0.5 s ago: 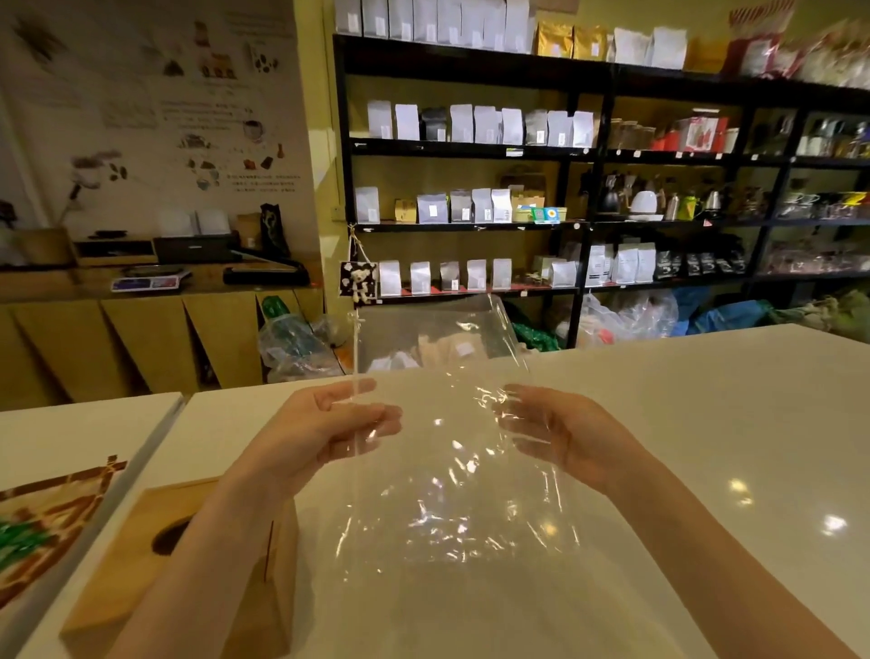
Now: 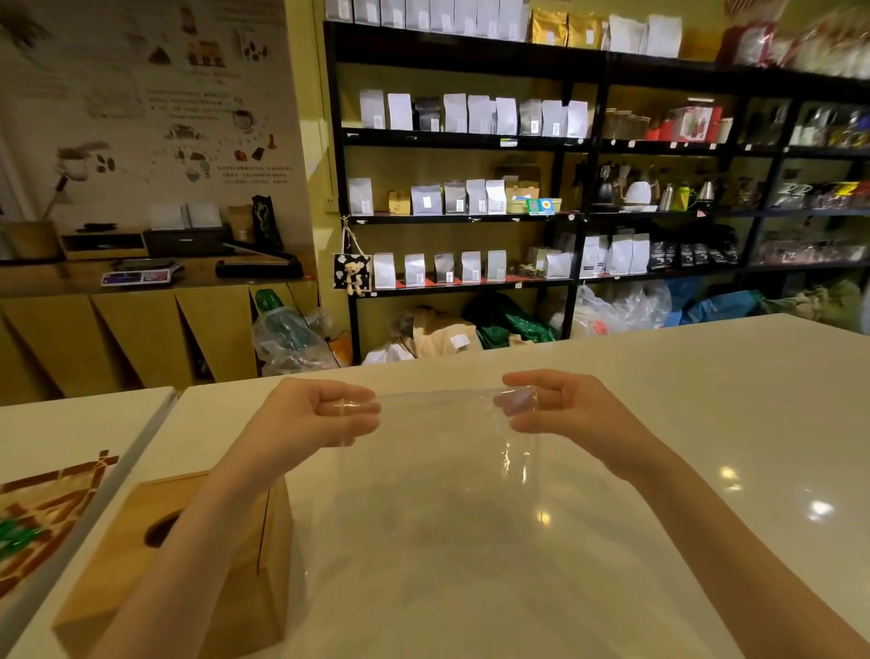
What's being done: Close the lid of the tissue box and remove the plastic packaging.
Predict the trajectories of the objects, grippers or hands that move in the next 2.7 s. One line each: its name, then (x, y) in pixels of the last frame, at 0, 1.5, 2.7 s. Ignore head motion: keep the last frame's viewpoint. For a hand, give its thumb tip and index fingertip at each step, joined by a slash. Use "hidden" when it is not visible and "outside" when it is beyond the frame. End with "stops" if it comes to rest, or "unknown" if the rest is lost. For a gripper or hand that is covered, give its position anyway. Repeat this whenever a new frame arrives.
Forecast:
clear plastic bag: (435, 496) outside outside
right hand: (507, 421)/(495, 381) outside outside

